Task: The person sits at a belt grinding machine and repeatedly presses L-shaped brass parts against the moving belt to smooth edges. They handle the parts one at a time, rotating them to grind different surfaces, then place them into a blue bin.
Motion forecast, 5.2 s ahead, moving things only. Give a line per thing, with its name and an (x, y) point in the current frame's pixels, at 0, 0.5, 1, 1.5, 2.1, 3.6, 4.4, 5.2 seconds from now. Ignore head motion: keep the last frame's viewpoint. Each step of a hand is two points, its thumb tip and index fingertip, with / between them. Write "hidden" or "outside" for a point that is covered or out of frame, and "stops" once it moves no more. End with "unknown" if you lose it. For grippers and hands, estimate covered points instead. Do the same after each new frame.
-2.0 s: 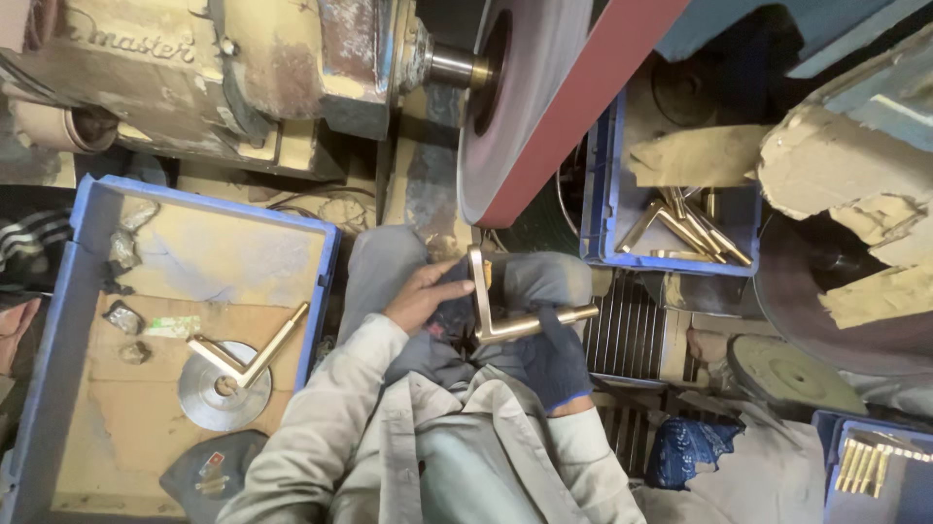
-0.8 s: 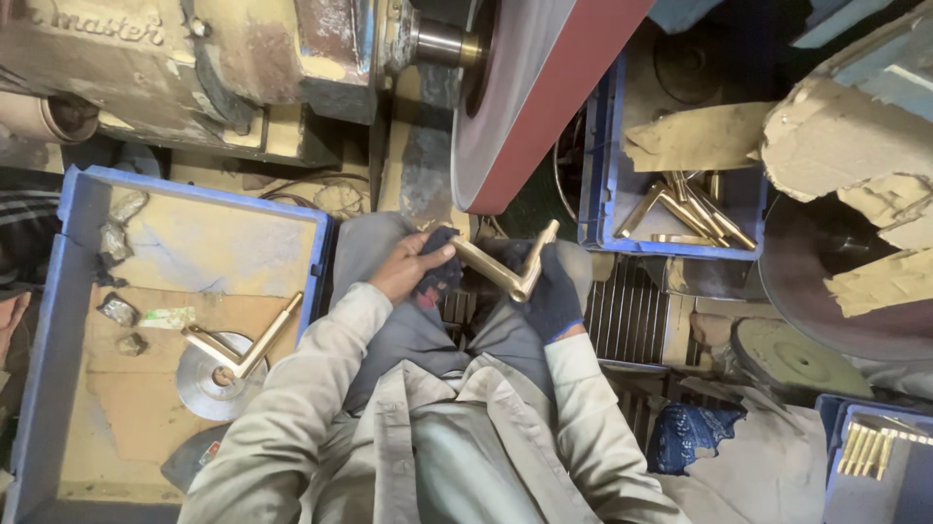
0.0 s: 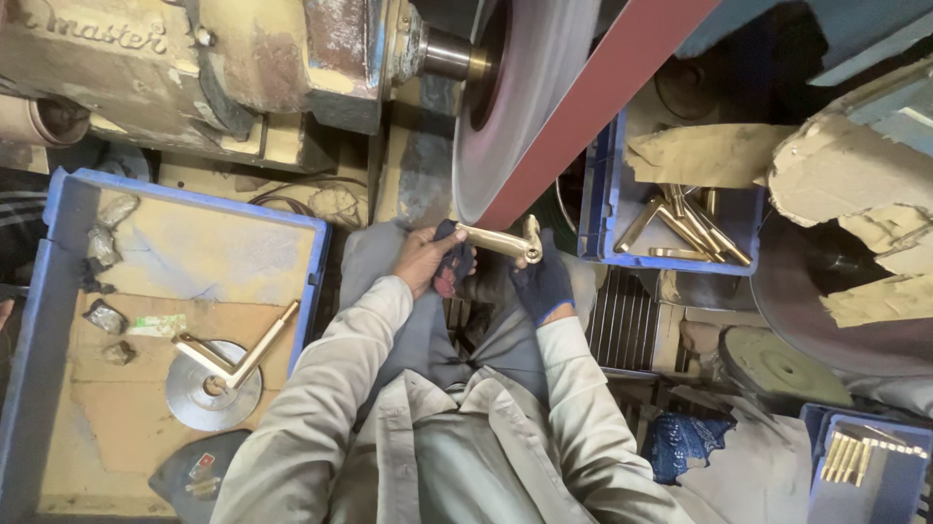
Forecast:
L-shaped brass lever handle: (510, 246) (501, 243) (482, 238) (464, 236) (482, 239) (509, 340) (502, 262) (493, 242)
dark folded cloth pad: (453, 259) (442, 257) (429, 257) (413, 256) (431, 258) (454, 284) (455, 259) (453, 253)
left hand: (462, 231)/(467, 236) (450, 228)/(458, 232) (434, 226)/(439, 234) (417, 226)/(424, 233) (437, 227)/(445, 234) (447, 249)/(455, 247) (458, 226)/(463, 233) (447, 216)/(453, 226)
right hand: (514, 253)/(529, 231) (536, 231)/(519, 228) (496, 246)/(508, 215) (483, 249)/(484, 227) (526, 224)/(501, 225) (563, 329)/(532, 325) (541, 255)/(519, 253) (531, 230)/(504, 233)

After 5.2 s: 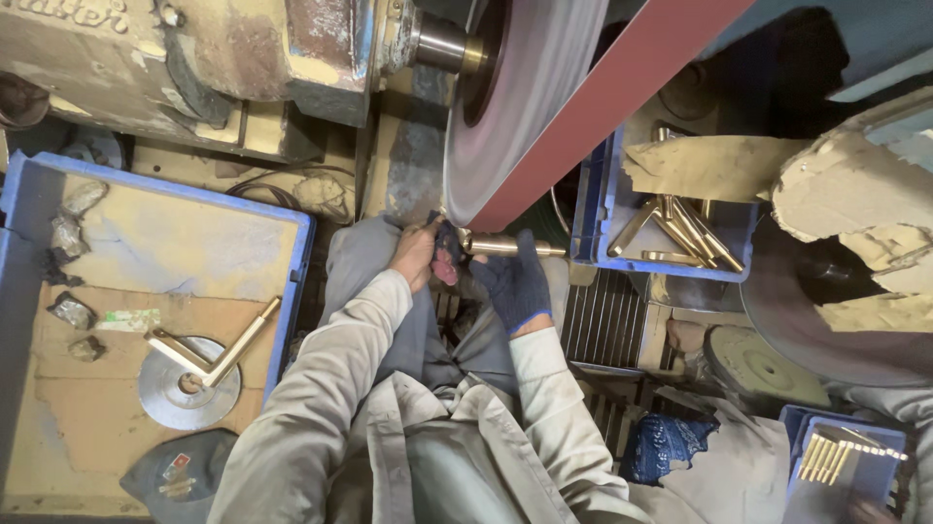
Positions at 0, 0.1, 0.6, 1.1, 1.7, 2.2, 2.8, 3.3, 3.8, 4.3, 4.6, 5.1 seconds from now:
L-shaped brass lever handle: (488, 245) (488, 244) (485, 250) (528, 345) (528, 344) (511, 328) (543, 305) (542, 303) (535, 279) (529, 247) (523, 236) (510, 232)
dark folded cloth pad: (446, 253) (445, 253) (441, 261) (457, 314) (460, 317) (456, 315) (358, 283) (373, 300) (435, 271) (448, 251) (448, 248) (433, 246)
left hand: (441, 216)/(447, 226) (438, 216)/(447, 225) (435, 228)/(443, 241) (457, 288)/(471, 266) (463, 287)/(473, 266) (480, 304)/(474, 291) (375, 271)/(374, 255) (386, 314)/(377, 268) (460, 292)/(457, 256) (469, 251)/(465, 242) (464, 244)/(464, 235) (451, 242)/(450, 234)
right hand: (529, 235)/(501, 236) (527, 233)/(497, 235) (524, 239)/(499, 242) (583, 314)/(557, 303) (578, 317)/(555, 299) (507, 330)/(507, 304) (540, 320)/(558, 293) (538, 314)/(549, 291) (536, 290)/(558, 263) (537, 250)/(551, 231) (529, 236)/(538, 224) (516, 232)/(523, 220)

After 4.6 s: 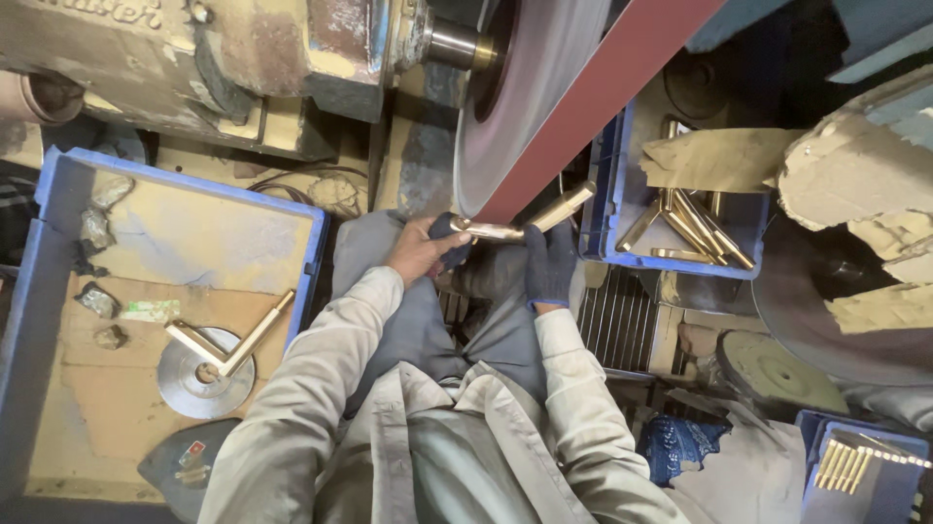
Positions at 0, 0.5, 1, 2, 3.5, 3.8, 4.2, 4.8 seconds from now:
L-shaped brass lever handle: (525, 230) (512, 226) (511, 226) (502, 229) stops
right hand: (530, 229)/(540, 218) (517, 225)/(524, 214) (522, 220)/(532, 201) (526, 210)/(521, 213) (536, 201)/(532, 194) (537, 200)/(529, 211) (524, 199)/(525, 185) (529, 195)/(526, 188)

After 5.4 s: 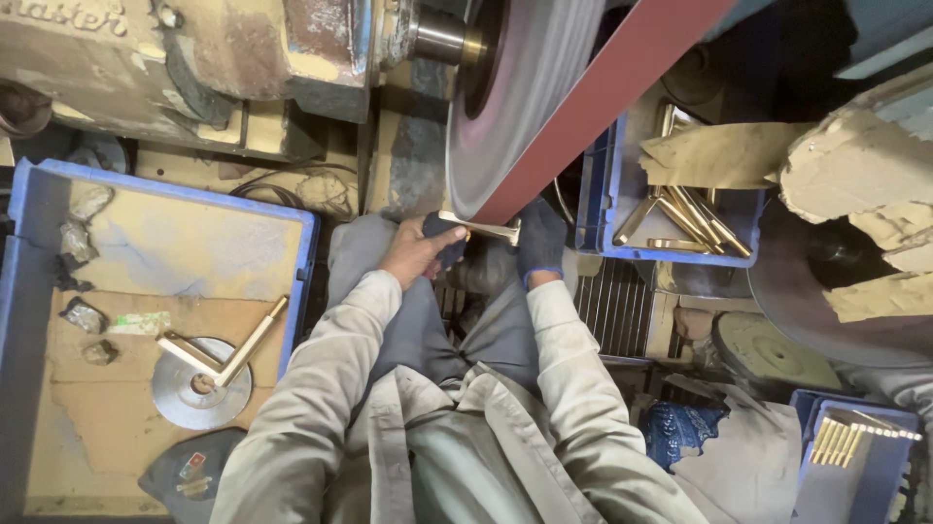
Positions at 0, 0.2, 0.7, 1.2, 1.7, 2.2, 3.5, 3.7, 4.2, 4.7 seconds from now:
L-shaped brass lever handle: (500, 231) (495, 230) (517, 254) (533, 246) (529, 242) (522, 242) (509, 231) (520, 235) (502, 230) (512, 230)
dark folded cloth pad: (445, 240) (441, 241) (447, 258) (464, 250) (466, 247) (462, 246) (457, 243) stops
left hand: (462, 230)/(459, 235) (456, 231)/(453, 232) (468, 256)/(465, 251) (481, 246)/(478, 246) (483, 236)/(482, 239) (479, 230)/(477, 240) (477, 227)/(473, 240) (473, 229)/(470, 236) stops
right hand: (530, 198)/(516, 209) (525, 200)/(510, 205) (522, 232)/(532, 222) (553, 223)/(553, 211) (551, 208)/(547, 208) (539, 210)/(536, 201) (539, 190)/(532, 193) (552, 198)/(545, 192) (536, 191)/(527, 197) (546, 196)/(542, 191)

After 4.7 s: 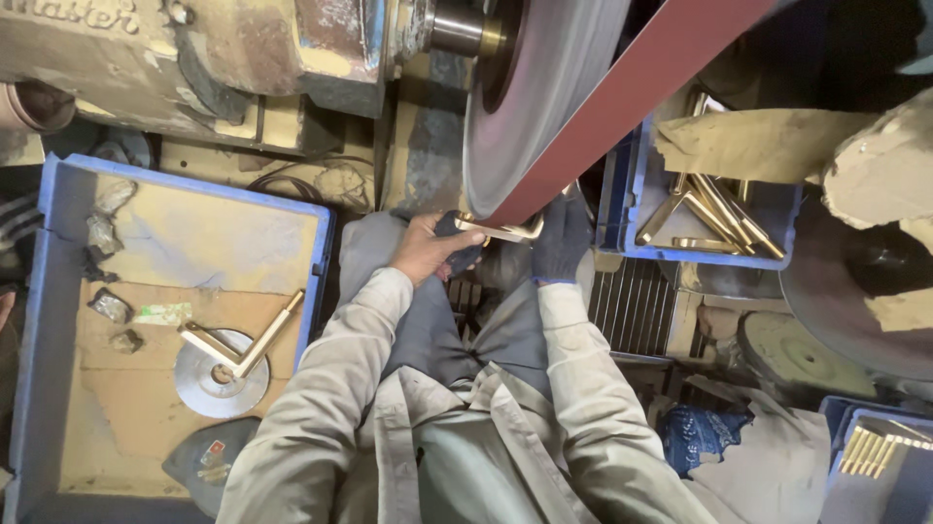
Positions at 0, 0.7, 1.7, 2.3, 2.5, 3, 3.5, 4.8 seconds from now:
L-shaped brass lever handle: (522, 233) (516, 232) (499, 229) (491, 228) (495, 227) (488, 231) (514, 277) (514, 254)
dark folded cloth pad: (459, 245) (458, 245) (448, 241) (443, 242) (442, 238) (440, 242) (437, 270) (441, 277)
left hand: (480, 233)/(477, 233) (478, 234)/(473, 233) (470, 226)/(466, 231) (465, 226)/(460, 234) (463, 227)/(457, 227) (464, 229)/(453, 230) (446, 227)/(452, 248) (449, 239)/(457, 249)
right hand: (557, 199)/(553, 193) (555, 199)/(551, 191) (526, 206)/(528, 196) (519, 202)/(527, 197) (534, 194)/(530, 197) (522, 206)/(524, 208) (537, 274)/(540, 265) (534, 231)/(532, 224)

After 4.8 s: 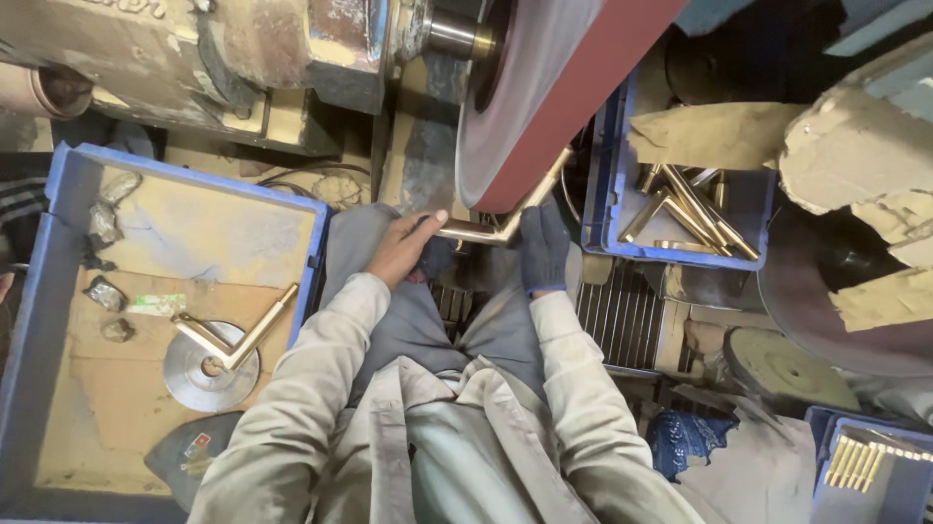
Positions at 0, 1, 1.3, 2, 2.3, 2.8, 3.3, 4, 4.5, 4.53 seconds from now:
L-shaped brass lever handle: (504, 233) (478, 267) (466, 333) (322, 343) (215, 312) (267, 299) (313, 286) (254, 316) stops
dark folded cloth pad: (433, 255) (415, 228) (378, 259) (263, 347) (220, 311) (253, 308) (296, 315) (349, 281) (328, 298) (327, 299)
left hand: (440, 216)/(449, 229) (445, 228)/(428, 225) (406, 248)/(390, 236) (294, 344)/(278, 335) (243, 310)/(238, 310) (273, 293)/(270, 294) (296, 283)/(294, 282) (370, 279)/(364, 271) (350, 294)/(331, 261) (350, 295)/(332, 262)
right hand: (524, 210)/(522, 205) (505, 232)/(498, 231) (494, 321)/(495, 294) (426, 421)/(425, 388) (476, 404)/(475, 379) (491, 403)/(487, 383) (511, 430)/(505, 413) (636, 252)/(639, 242) (615, 192)/(623, 188) (617, 192)/(626, 187)

